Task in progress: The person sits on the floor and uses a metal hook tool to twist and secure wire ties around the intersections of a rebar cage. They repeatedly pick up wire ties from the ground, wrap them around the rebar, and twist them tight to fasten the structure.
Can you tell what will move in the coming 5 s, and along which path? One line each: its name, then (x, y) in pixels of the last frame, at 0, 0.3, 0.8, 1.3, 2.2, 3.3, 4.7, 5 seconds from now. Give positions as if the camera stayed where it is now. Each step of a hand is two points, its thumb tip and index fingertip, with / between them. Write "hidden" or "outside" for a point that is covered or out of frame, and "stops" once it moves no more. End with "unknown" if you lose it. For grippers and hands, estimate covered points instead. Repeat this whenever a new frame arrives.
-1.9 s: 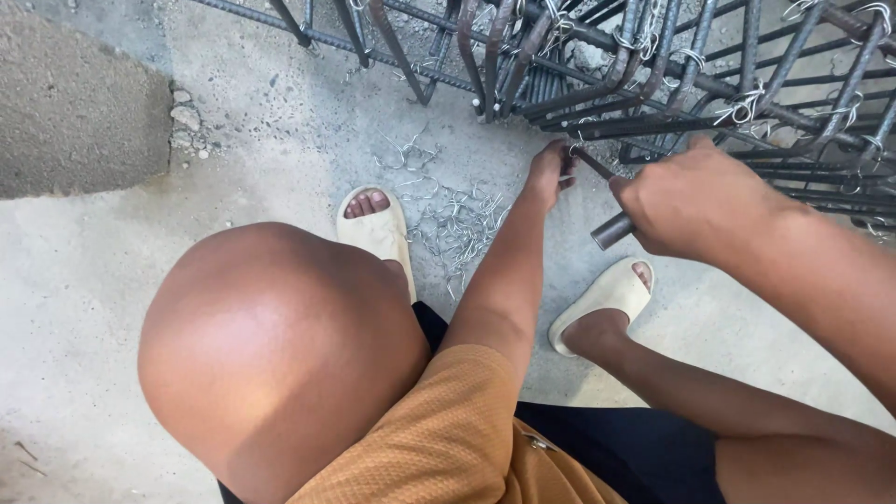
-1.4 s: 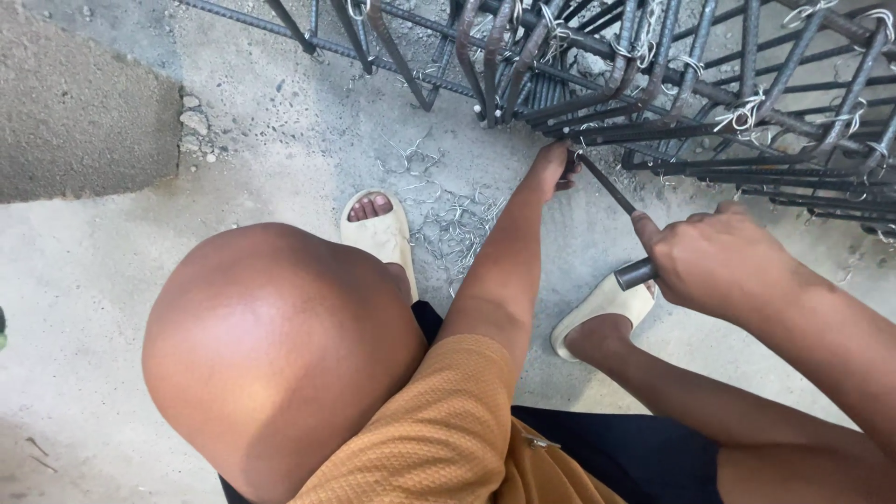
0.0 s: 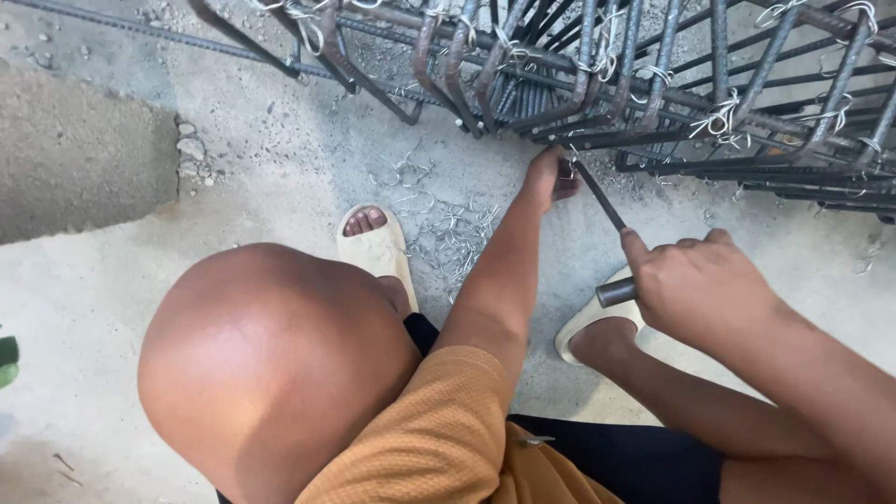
metal T-handle hook tool: (616, 221) (590, 223) (581, 218) (584, 225) (620, 237) (612, 254) (600, 246) (593, 246)
left hand: (560, 150)/(574, 165) (563, 149)/(580, 160) (570, 142)/(581, 147) (543, 163)/(558, 171) (534, 182)/(548, 191) (573, 165)/(573, 167) (566, 163)/(565, 174) (565, 161)/(562, 169)
right hand: (650, 281)/(642, 237) (606, 259)/(592, 230) (561, 279)/(597, 231) (566, 284)/(588, 237) (614, 296)/(631, 243) (632, 325)/(627, 273) (609, 312)/(605, 260) (597, 321)/(601, 260)

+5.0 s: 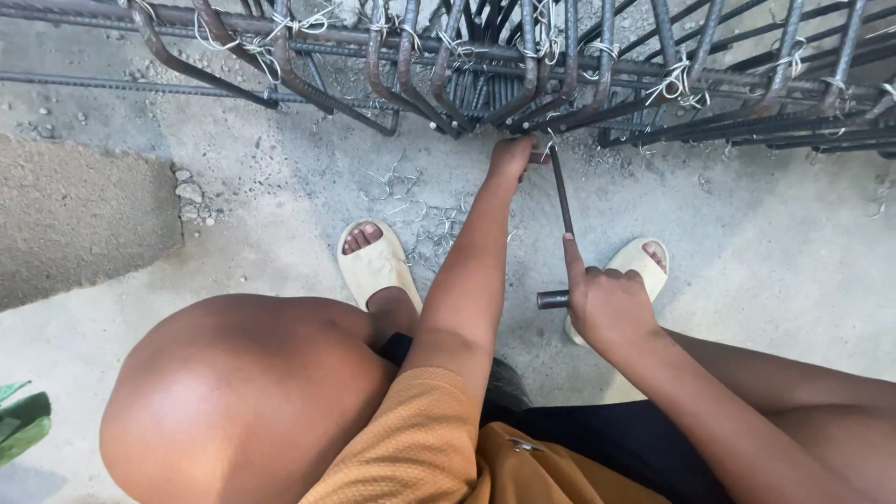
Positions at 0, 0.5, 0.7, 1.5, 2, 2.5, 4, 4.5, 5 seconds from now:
metal T-handle hook tool: (567, 224) (556, 230) (573, 240) (547, 245) (520, 248) (490, 238) (671, 179) (651, 158) (520, 221)
twisted wire tie: (550, 141) (551, 143) (554, 144) (541, 142) (538, 137) (532, 133) hidden hidden hidden
left hand: (535, 143)/(535, 152) (529, 147)/(535, 153) (536, 159)/(560, 174) (543, 172)/(554, 190) (544, 178)/(539, 196) (524, 194)/(500, 191) (338, 170)/(319, 148) (260, 198)/(249, 169) (365, 148)/(355, 117)
right hand: (582, 297)/(576, 236) (534, 275)/(564, 243) (571, 265)/(572, 259) (533, 294)/(549, 283) (496, 297)/(500, 295) (439, 294)/(451, 283) (720, 132)/(699, 166) (714, 114)/(703, 142) (503, 242)/(516, 204)

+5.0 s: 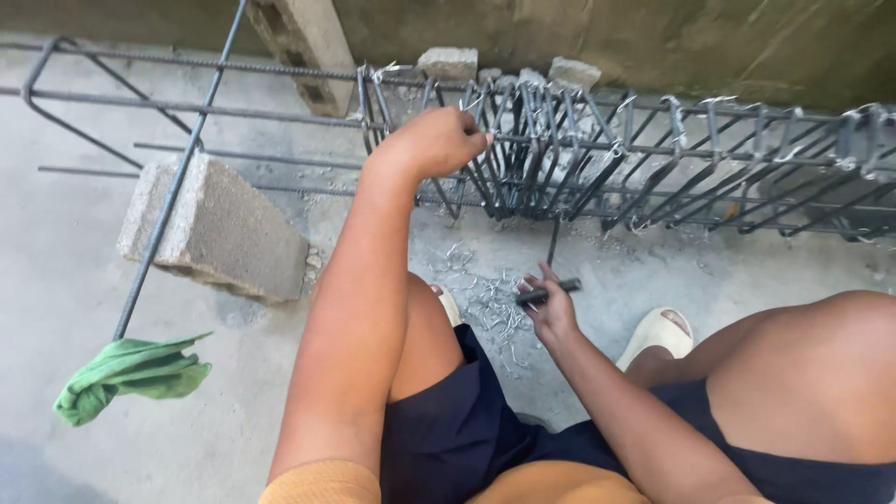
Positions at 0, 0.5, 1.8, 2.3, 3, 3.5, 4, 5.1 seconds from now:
metal T-handle hook tool: (549, 269) (632, 287) (712, 263) (706, 255) (697, 245) (679, 231) (681, 230) (690, 230)
left hand: (484, 138)/(472, 145) (485, 140)/(473, 147) (418, 238)/(411, 246) (449, 241)/(446, 238) (470, 238)/(469, 237) (463, 234)/(467, 237) (462, 244)/(465, 247) (471, 263)/(472, 269)
right hand: (537, 281)/(544, 260) (643, 275)/(637, 282) (765, 270)/(732, 241) unknown

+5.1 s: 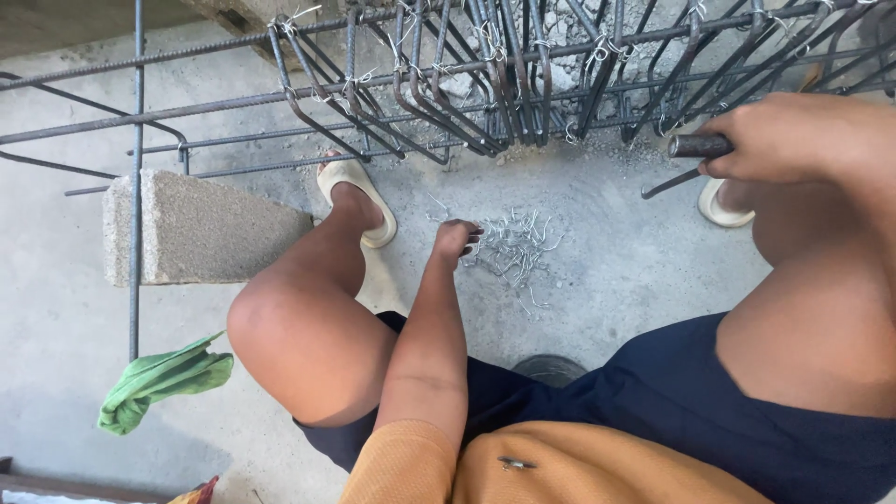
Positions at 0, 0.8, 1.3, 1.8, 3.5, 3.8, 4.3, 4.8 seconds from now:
metal T-handle hook tool: (696, 158) (630, 190) (627, 203) (599, 205) (711, 179) (599, 176) (588, 178) (622, 140)
bent wire tie: (475, 238) (559, 180) (544, 185) (533, 165) (501, 166) (558, 124) (603, 123) (556, 69)
left hand: (474, 225)/(479, 229) (555, 173)/(559, 164) (526, 146)/(547, 160) (522, 132)/(531, 151) (493, 175)/(490, 178) (553, 136)/(546, 137) (591, 134)/(589, 138) (535, 65)/(553, 65)
right hand: (721, 164)/(729, 156) (643, 205)/(652, 193) (648, 215)/(631, 198) (612, 222)/(617, 187) (726, 206)/(709, 155) (627, 178)/(584, 117) (613, 189)/(623, 153) (647, 149)/(652, 84)

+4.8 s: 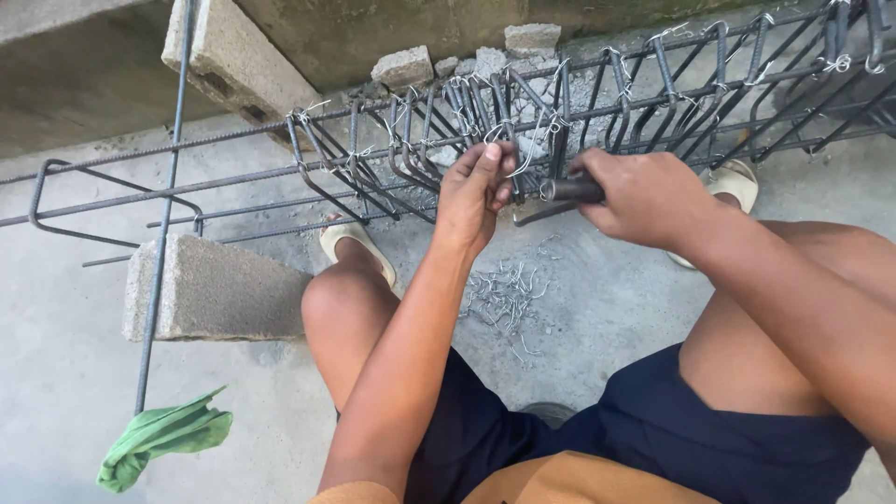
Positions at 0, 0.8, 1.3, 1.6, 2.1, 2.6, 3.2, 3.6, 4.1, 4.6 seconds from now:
metal T-handle hook tool: (567, 199) (605, 236) (607, 198) (594, 242) (584, 252) (578, 249) (586, 224) (602, 211) (593, 221) (597, 203)
bent wire tie: (510, 148) (536, 160) (544, 193) (547, 210) (549, 233) (555, 230) (555, 185) (577, 198) (569, 196) (574, 206)
left hand: (493, 146)/(508, 145) (527, 163)/(535, 196) (552, 215)/(541, 214) (551, 237)/(546, 227) (548, 252)/(552, 225) (535, 208)/(534, 194) (541, 199)/(552, 228) (546, 190)/(560, 218) (552, 191)/(567, 223) (533, 178)/(550, 213)
right hand: (587, 205)/(584, 157) (609, 221)/(599, 208) (620, 196)/(610, 178) (571, 241)/(563, 201) (570, 252)/(568, 229) (579, 247)/(575, 228) (579, 231)/(567, 207) (588, 214)/(577, 197) (576, 205)/(584, 217) (582, 184)/(589, 193)

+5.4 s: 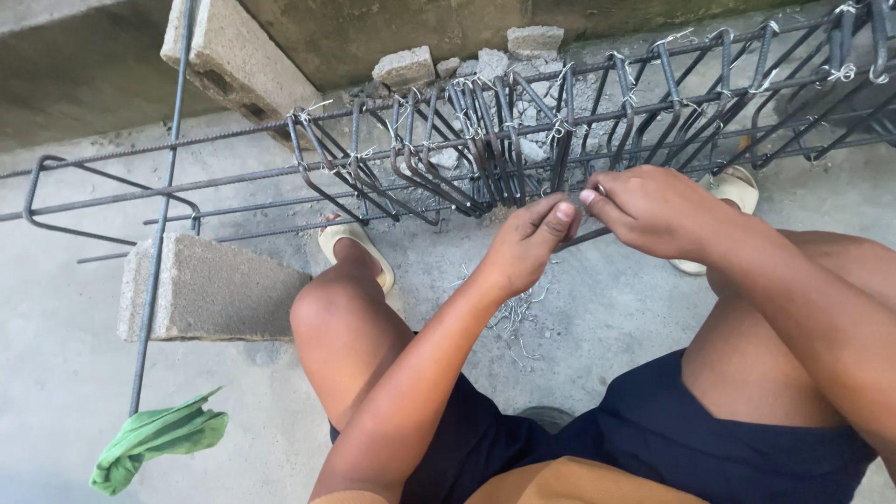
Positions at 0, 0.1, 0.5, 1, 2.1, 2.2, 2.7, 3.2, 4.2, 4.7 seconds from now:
metal T-handle hook tool: (599, 230) (600, 230) (602, 242) (595, 227) (579, 245) (584, 247) (610, 234) (629, 236) (748, 208) hidden
bent wire tie: (580, 202) (582, 205) (590, 213) (588, 214) (573, 216) (573, 216) (593, 205) (603, 209) hidden hidden
left hand: (569, 207)/(571, 240) (572, 209)/(571, 240) (582, 224)/(580, 240) (578, 222)/(583, 236) (560, 218)/(573, 232) (563, 219)/(573, 238) (575, 217)/(587, 218) (551, 234)/(564, 209) (507, 255)/(506, 255) (496, 264)/(486, 260)
right hand: (591, 195)/(622, 217) (593, 198)/(622, 216) (602, 224)/(620, 220) (596, 221)/(616, 215) (577, 250)/(596, 225) (577, 252)/(594, 227) (598, 231)/(608, 219) (620, 218)/(636, 216) (690, 165)/(700, 176) (712, 65)/(735, 81)

